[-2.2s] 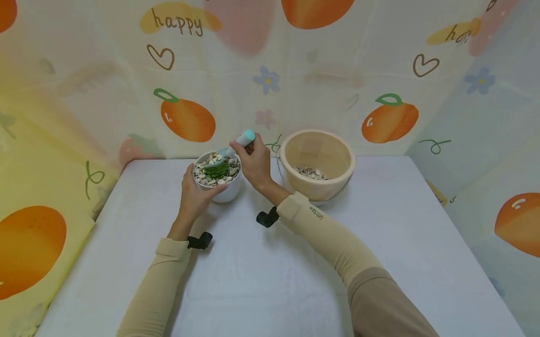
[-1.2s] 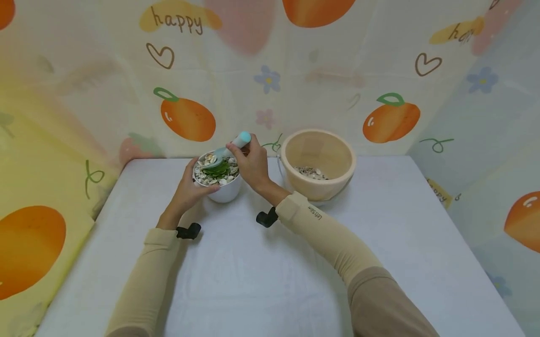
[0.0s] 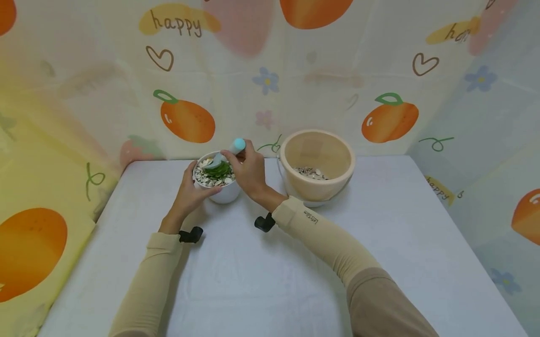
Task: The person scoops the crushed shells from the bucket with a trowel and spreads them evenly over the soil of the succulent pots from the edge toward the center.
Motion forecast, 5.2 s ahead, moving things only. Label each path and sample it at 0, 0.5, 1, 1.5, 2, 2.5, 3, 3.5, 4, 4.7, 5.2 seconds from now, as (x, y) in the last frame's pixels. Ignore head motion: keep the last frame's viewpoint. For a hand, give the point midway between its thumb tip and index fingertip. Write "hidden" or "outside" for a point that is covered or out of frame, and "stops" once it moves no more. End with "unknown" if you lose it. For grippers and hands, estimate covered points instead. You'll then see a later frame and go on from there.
light blue trowel: (227, 154) (231, 151) (235, 150) (239, 148) (244, 146) (253, 145) (259, 143) (273, 139) (294, 136) (322, 131) (327, 134)
right hand: (224, 149) (226, 146) (231, 140) (238, 135) (244, 135) (253, 135) (263, 130) (280, 126) (303, 122) (330, 113) (332, 119)

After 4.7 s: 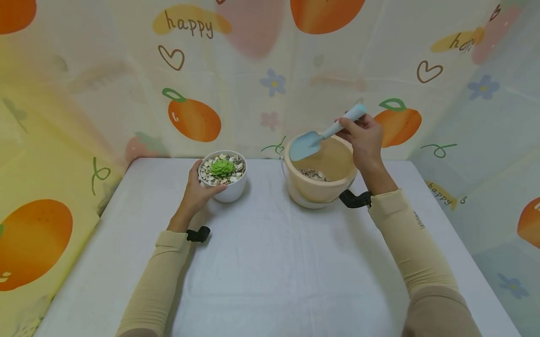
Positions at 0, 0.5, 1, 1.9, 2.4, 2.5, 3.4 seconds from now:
light blue trowel: (327, 133) (332, 137) (330, 143) (322, 152) (317, 156) (316, 158) (327, 162)
right hand: (336, 116) (338, 122) (335, 127) (322, 139) (314, 145) (313, 146) (335, 143)

